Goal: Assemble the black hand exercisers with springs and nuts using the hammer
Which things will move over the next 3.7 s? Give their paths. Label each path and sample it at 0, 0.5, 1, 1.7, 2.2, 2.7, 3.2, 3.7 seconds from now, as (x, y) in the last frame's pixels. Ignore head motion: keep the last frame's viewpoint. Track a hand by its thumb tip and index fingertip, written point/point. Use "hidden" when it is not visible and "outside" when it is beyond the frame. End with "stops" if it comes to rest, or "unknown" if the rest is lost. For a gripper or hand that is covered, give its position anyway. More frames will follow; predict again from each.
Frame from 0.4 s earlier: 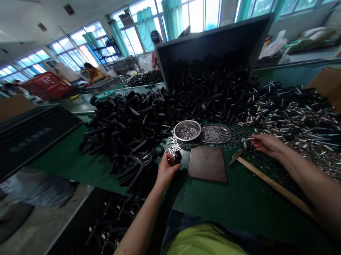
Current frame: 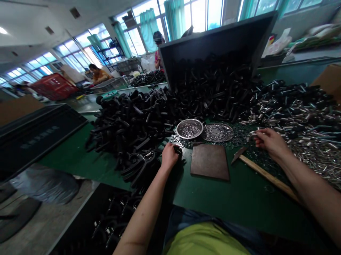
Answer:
black exerciser handle with adjuster: (177, 151) (180, 151) (188, 156) (203, 169) (210, 176) (214, 184) (203, 174) (212, 173)
metal spring: (253, 135) (254, 140) (254, 136) (219, 162) (220, 160) (219, 170) (213, 160) (218, 157)
left hand: (174, 153)/(179, 149) (175, 153)/(179, 149) (200, 159)/(198, 155) (211, 169)/(212, 165) (222, 173)/(218, 168) (227, 193)/(223, 185) (211, 161)/(215, 169) (214, 156)/(220, 170)
right hand: (255, 134)/(255, 134) (254, 137)/(258, 142) (254, 130)/(256, 137) (215, 161)/(215, 161) (214, 163)/(215, 159) (220, 164)/(220, 165) (247, 143)/(247, 144) (216, 160)/(213, 158)

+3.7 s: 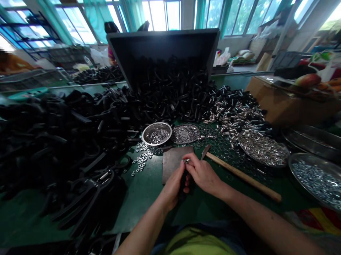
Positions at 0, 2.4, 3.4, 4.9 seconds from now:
black exerciser handle with adjuster: (183, 181) (172, 174) (177, 169) (178, 169)
metal spring: (187, 161) (165, 158) (181, 159) (182, 159)
left hand: (184, 161)/(191, 174) (171, 163)/(172, 166) (182, 178)/(175, 163) (183, 178)/(179, 161)
right hand: (186, 164)/(182, 163) (177, 169)/(176, 164) (160, 137)/(160, 137) (185, 134)/(184, 133)

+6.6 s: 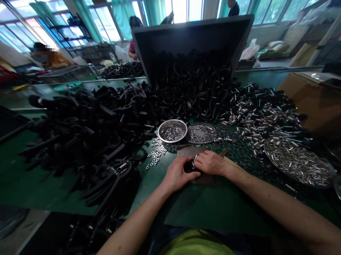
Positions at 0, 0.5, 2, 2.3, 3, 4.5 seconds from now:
wooden-handled hammer: (234, 164) (261, 184) stops
black exerciser handle with adjuster: (189, 167) (192, 170) (193, 166) (194, 164) (207, 172) (205, 191)
black hooked exerciser handle: hidden hidden hidden hidden (134, 112) (186, 172)
metal spring: (196, 159) (198, 161) (195, 155) (194, 154) (203, 154) (197, 168)
left hand: (199, 174)/(193, 159) (198, 180)/(191, 165) (203, 175)/(189, 162) (195, 168)/(193, 164) (137, 111)/(137, 111) (209, 184)/(201, 176)
right hand: (196, 164)/(196, 163) (238, 170)/(242, 170) (221, 169)/(218, 157) (201, 162)/(199, 160) (207, 159)/(203, 158) (206, 174)/(200, 176)

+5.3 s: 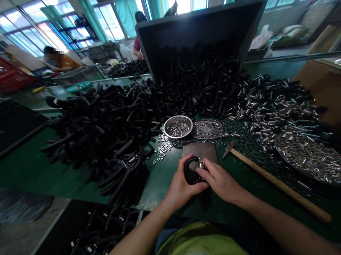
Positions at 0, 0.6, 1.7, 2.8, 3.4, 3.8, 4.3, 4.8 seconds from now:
wooden-handled hammer: (271, 178) (271, 178) (271, 178) (277, 174) (247, 188) (234, 190) (278, 186) (236, 157)
black exerciser handle with adjuster: (205, 186) (200, 178) (200, 178) (200, 178) (201, 178) (199, 180) (187, 163) (189, 167)
black hooked exerciser handle: (188, 170) (185, 174) (185, 174) (189, 161) (188, 165) (188, 165) (200, 173) (203, 173)
metal spring: (201, 164) (196, 159) (196, 159) (196, 158) (197, 159) (196, 159) (197, 154) (198, 154)
left hand: (207, 185)/(193, 156) (184, 141)/(185, 137) (183, 139)/(183, 136) (192, 170)/(195, 167) (189, 173)/(187, 168) (189, 173)/(188, 171) (200, 172)/(199, 164) (196, 140)/(197, 141)
right hand: (198, 169)/(198, 172) (194, 145)/(195, 147) (197, 147)/(193, 149) (240, 157)/(244, 157) (234, 169)/(228, 170) (213, 176)/(207, 168) (240, 163)/(237, 157) (205, 131)/(204, 131)

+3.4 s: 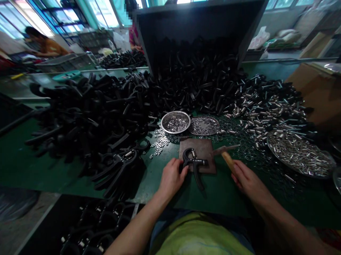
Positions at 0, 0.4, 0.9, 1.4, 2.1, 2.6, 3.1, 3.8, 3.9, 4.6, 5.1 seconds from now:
wooden-handled hammer: (242, 178) (231, 180) (269, 177) (233, 151) (233, 151) (233, 151) (233, 151) (233, 151) (233, 151) (271, 175) (237, 159)
black exerciser handle with adjuster: (197, 172) (195, 174) (184, 157) (186, 162) (186, 162) (187, 162) (187, 162) (186, 161) (185, 163) (188, 157) (187, 156)
black hooked exerciser handle: (185, 160) (185, 160) (196, 168) stops
left hand: (186, 167)/(184, 163) (185, 167)/(184, 165) (197, 165)/(196, 159) (193, 136)/(194, 137) (195, 123)/(195, 125) (197, 156)/(195, 156) (196, 156)/(194, 156) (197, 156)/(194, 155) (197, 156)/(194, 155) (191, 163)/(195, 158) (188, 166)/(195, 157)
right hand: (229, 163)/(223, 165) (210, 170)/(204, 162) (234, 158)/(232, 152) (202, 127)/(201, 127) (205, 127)/(204, 127) (201, 143)/(200, 143) (199, 146)/(198, 147) (198, 147)/(196, 145) (201, 148)/(198, 144) (243, 161)/(242, 158) (220, 150)/(212, 138)

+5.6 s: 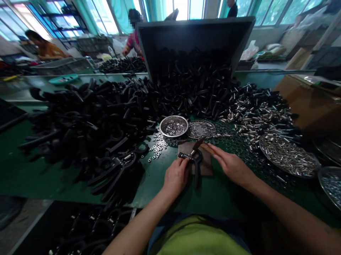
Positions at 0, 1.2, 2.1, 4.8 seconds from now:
black exerciser handle with adjuster: (185, 159) (179, 158) (114, 166) hidden
black hooked exerciser handle: (197, 168) (190, 164) (124, 173) hidden
metal spring: (192, 154) (186, 149) (120, 155) hidden
stack of assembled black hand exercisers: (115, 174) (115, 174) (115, 179) (149, 181)
left hand: (187, 167)/(189, 160) (179, 162)/(176, 162) (109, 158)/(113, 170) (156, 214)/(156, 187)
right hand: (216, 156)/(208, 144) (224, 159)/(220, 146) (122, 166)/(128, 165) unknown

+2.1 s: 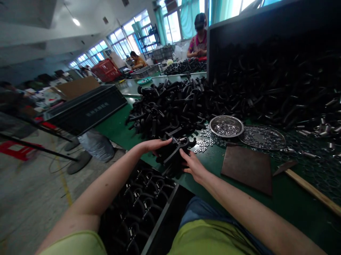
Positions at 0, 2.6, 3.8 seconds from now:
stack of assembled black hand exercisers: (172, 157) (195, 170) (112, 230)
left hand: (172, 140)/(171, 149) (201, 198)/(203, 177) (111, 216)/(121, 221)

